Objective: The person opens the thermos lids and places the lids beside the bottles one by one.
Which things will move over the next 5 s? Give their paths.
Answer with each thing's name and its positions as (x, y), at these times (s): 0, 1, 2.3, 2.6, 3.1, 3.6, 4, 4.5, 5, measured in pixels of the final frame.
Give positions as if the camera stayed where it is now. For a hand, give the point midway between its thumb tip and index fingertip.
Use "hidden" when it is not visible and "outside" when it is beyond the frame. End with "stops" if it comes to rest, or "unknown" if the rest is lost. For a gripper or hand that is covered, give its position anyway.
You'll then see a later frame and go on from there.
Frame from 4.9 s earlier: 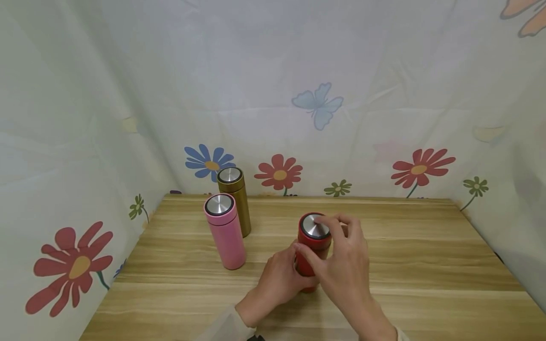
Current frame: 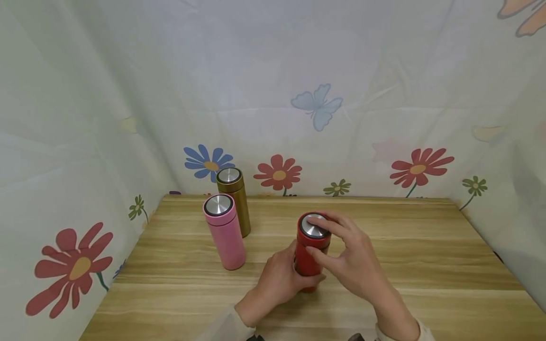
red thermos lid with steel top: (314, 230) (313, 230) (334, 224) (340, 228) (347, 235) (346, 244) (343, 254) (343, 264) (340, 268)
right hand: (303, 233) (305, 232) (326, 219) (331, 222) (335, 228) (337, 238) (336, 251) (335, 259) (330, 264)

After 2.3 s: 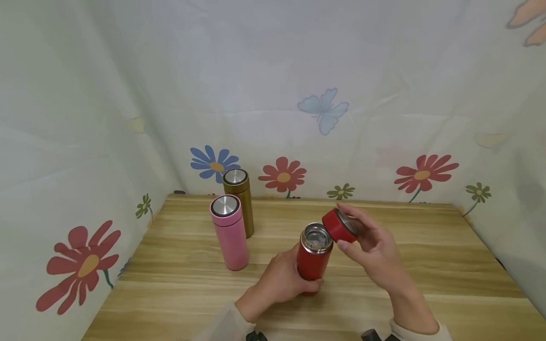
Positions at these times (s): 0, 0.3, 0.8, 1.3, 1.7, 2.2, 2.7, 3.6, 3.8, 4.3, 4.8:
red thermos lid with steel top: (340, 226) (346, 231) (352, 238) (350, 247) (347, 257) (347, 267) (344, 271) (338, 277) (337, 278) (337, 277) (338, 267)
red thermos bottle: (312, 260) (312, 260) (312, 260) (312, 261) (312, 260) (312, 261) (312, 261) (312, 261) (312, 261) (312, 259) (312, 246)
right hand: (332, 222) (336, 225) (341, 231) (342, 241) (341, 253) (339, 261) (334, 267) (327, 277) (327, 277) (326, 276) (328, 264)

